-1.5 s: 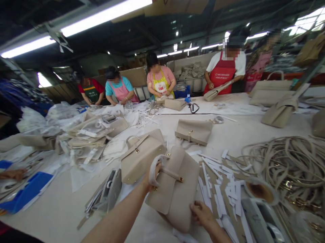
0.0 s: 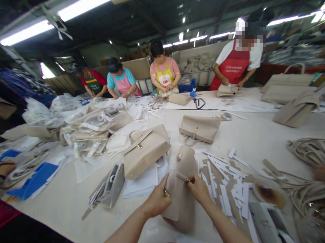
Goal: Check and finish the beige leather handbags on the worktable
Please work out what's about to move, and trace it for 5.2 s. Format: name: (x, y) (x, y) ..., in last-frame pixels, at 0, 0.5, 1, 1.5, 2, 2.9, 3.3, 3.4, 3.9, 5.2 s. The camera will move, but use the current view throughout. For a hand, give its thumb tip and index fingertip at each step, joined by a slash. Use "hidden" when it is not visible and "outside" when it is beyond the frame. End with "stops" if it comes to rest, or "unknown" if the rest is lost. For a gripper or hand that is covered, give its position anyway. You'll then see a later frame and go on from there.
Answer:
beige leather handbag with wrapped handle: (181, 189) (176, 188) (178, 194) (175, 189) (173, 183) (173, 182) (176, 182) stops
left hand: (168, 198)/(173, 174) (163, 196)/(169, 175) (171, 200)/(156, 168) (149, 185)/(152, 167) (181, 219)/(177, 210) (178, 193)/(175, 192) (182, 196)/(179, 196) (181, 196)/(179, 197) (187, 193)/(183, 192) (184, 200)/(178, 192)
right hand: (190, 182)/(189, 182) (186, 186)/(186, 181) (178, 167)/(176, 156) (191, 188)/(189, 186) (176, 201)/(178, 198) (186, 179)/(184, 175) (190, 189)/(188, 189) (191, 190)/(187, 190) (189, 191)/(188, 193) (192, 183)/(189, 178)

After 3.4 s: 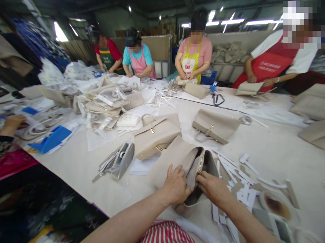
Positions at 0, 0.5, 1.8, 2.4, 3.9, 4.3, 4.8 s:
beige leather handbag with wrapped handle: (187, 173) (188, 173) (189, 173) (185, 173) (193, 181) (190, 180) (184, 177)
left hand: (194, 187)/(188, 186) (200, 185)/(193, 183) (196, 192)/(189, 182) (194, 199)/(191, 192) unknown
right hand: (202, 183)/(197, 182) (200, 184)/(199, 186) (205, 178)/(201, 172) (199, 174)/(198, 172) (196, 189)/(193, 193) (208, 192)/(205, 186) (212, 185)/(212, 178)

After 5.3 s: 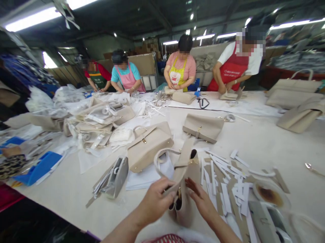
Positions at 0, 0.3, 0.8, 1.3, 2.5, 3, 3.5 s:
left hand: (173, 193)/(178, 190) (193, 222)/(192, 212) (175, 175)/(172, 171) (187, 175)/(184, 169) (180, 171)/(182, 169) unknown
right hand: (190, 192)/(188, 179) (209, 187)/(203, 186) (199, 184)/(198, 184) (198, 181)/(195, 179) (193, 176)/(188, 175) (190, 176)/(186, 176) (188, 177)/(186, 175)

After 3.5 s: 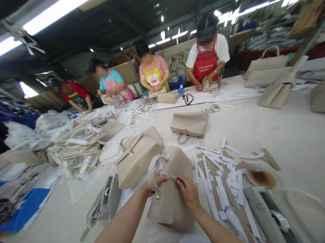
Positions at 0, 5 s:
beige leather handbag with wrapped handle: (172, 188) (147, 121)
right hand: (178, 181)/(177, 179) (198, 144)/(201, 138)

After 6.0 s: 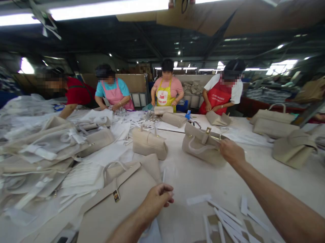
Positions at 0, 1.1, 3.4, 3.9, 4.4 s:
beige leather handbag with gold clasp: (204, 145) outside hidden hidden hidden
coiled beige shoulder strap: (214, 150) (214, 150) (209, 151) (205, 161) (237, 198)
left hand: (173, 193)/(174, 191) outside unknown
right hand: (219, 145)/(221, 147) outside (211, 154)/(214, 148) (209, 165)/(208, 163) (249, 209)/(242, 198)

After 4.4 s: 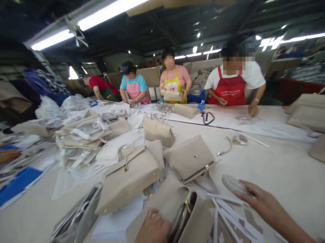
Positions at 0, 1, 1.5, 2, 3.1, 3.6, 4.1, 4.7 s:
coiled beige shoulder strap: (235, 186) hidden outside hidden hidden hidden hidden hidden
right hand: (237, 193)/(236, 184) outside outside outside outside outside outside outside

